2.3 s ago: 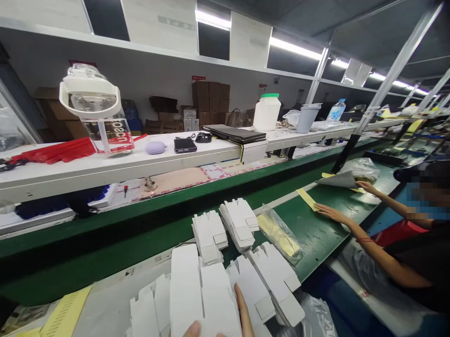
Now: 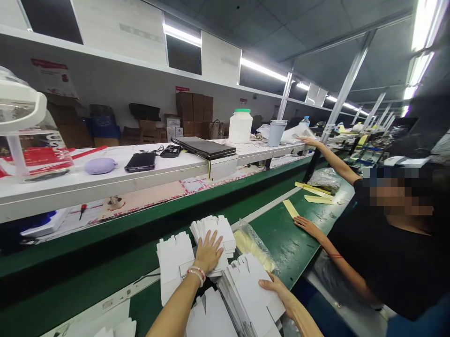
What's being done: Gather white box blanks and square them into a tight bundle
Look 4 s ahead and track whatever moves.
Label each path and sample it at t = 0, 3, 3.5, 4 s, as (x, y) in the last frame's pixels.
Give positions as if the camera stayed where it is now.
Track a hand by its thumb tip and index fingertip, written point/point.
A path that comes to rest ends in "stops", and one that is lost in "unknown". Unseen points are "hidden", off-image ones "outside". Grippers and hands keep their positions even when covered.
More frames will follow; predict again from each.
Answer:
thick stack of white box blanks: (251, 298) (209, 300) stops
loose bundle of white box blanks: (112, 331) outside outside outside
left hand: (222, 251)/(222, 238) outside outside outside
right hand: (262, 284)/(255, 274) outside/(126, 334) outside/(111, 332) (184, 292)/(193, 275)

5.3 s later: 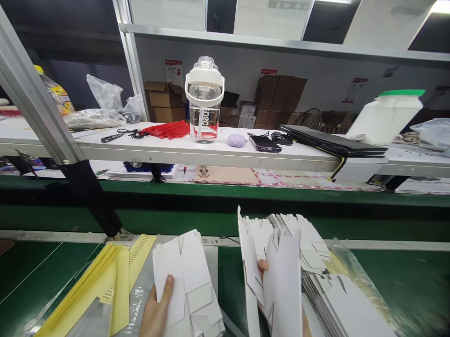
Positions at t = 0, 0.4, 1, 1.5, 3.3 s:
loose bundle of white box blanks: (187, 288) (188, 288) (208, 285) (201, 285) (228, 293)
left hand: (169, 271)/(167, 275) (170, 271)/(164, 270) (190, 283)/(178, 274) (178, 271)/(177, 274) (192, 327)/(224, 329)

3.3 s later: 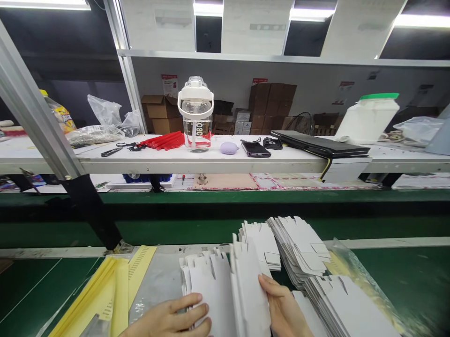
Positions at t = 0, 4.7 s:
loose bundle of white box blanks: (225, 298) (219, 315)
left hand: (191, 334)/(221, 333) (220, 317)/(212, 293)
right hand: (261, 276)/(251, 271) (241, 293)/(229, 297)

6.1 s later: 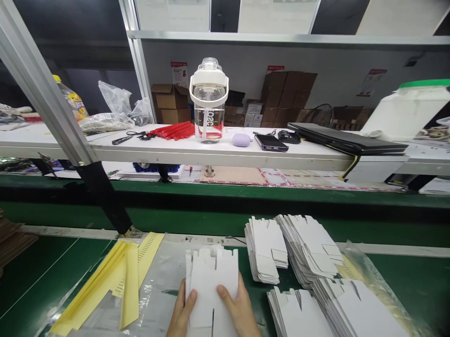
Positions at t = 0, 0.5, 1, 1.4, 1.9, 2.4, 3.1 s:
loose bundle of white box blanks: (212, 294) (212, 292) (215, 295) (207, 296) (214, 291) (219, 304) (217, 296)
left hand: (193, 288)/(194, 277) (192, 289)/(194, 276) (185, 290)/(196, 285) (188, 290)/(188, 284) (200, 301)/(194, 282) (211, 326)/(202, 290) (212, 306)/(198, 276)
right hand: (222, 283)/(230, 260) (230, 278)/(238, 256) (233, 280)/(236, 271) (271, 264)/(278, 252) (212, 300)/(206, 282) (235, 302)/(239, 263) (224, 310)/(230, 281)

